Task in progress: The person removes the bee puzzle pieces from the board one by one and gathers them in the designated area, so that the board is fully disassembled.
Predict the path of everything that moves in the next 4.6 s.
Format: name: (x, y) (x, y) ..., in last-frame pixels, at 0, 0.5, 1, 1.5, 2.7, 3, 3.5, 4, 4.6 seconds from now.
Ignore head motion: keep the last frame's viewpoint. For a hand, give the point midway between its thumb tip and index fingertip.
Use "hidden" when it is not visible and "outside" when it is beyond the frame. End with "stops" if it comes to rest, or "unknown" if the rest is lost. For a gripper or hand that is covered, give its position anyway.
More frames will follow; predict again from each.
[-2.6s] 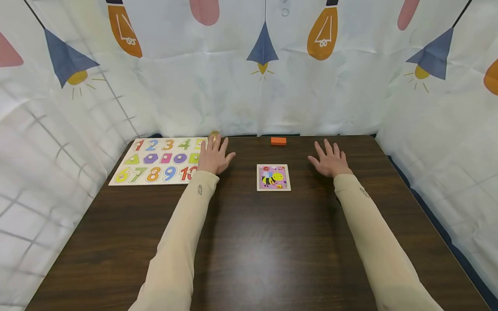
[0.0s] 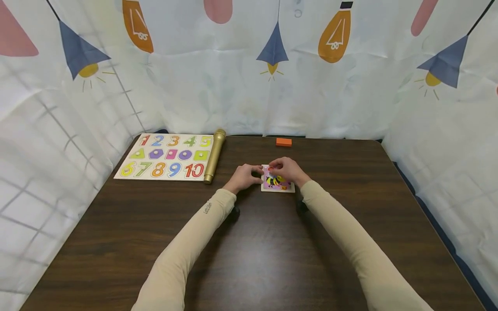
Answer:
pink jigsaw piece with red flower: (269, 169) (269, 169) (269, 169) (268, 169) (269, 169) (269, 169) (272, 167) (289, 160) (307, 160)
right hand: (262, 169) (262, 170) (262, 170) (261, 170) (263, 168) (264, 168) (266, 166) (285, 160) (303, 159)

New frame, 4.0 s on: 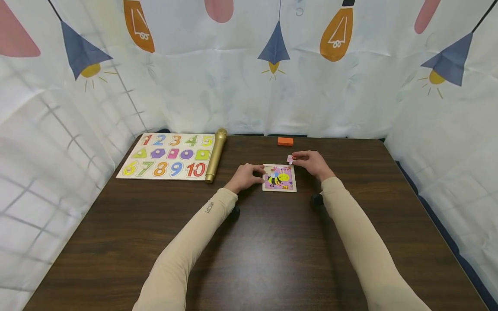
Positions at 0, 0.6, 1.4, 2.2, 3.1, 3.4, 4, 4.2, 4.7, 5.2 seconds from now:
pink jigsaw piece with red flower: (290, 160) (308, 159) stops
right hand: (286, 159) (305, 158) (306, 159) (305, 160) (304, 160) (304, 160) (304, 159) (304, 158) (283, 160) (268, 168)

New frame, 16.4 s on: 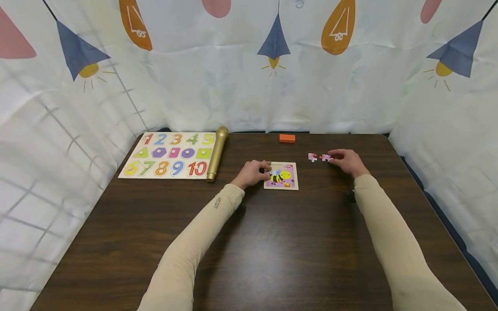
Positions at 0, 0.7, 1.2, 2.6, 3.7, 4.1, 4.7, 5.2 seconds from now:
left hand: (264, 173) (266, 171) (275, 174) (270, 175) stops
right hand: (324, 157) (322, 156) (291, 163) (280, 168) stops

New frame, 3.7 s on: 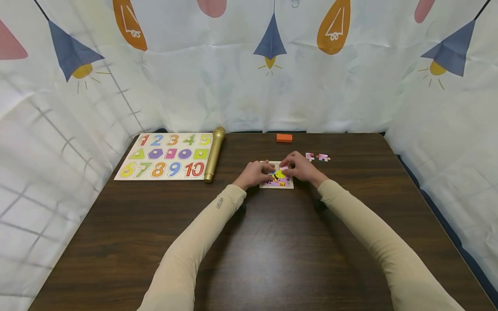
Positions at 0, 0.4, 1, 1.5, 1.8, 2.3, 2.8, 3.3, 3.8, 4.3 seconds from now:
pink jigsaw corner piece: (285, 168) (284, 167) (284, 168) (285, 168) (286, 166) (309, 156) (338, 158) stops
right hand: (276, 171) (275, 170) (276, 170) (277, 170) (280, 167) (306, 156) (334, 160) stops

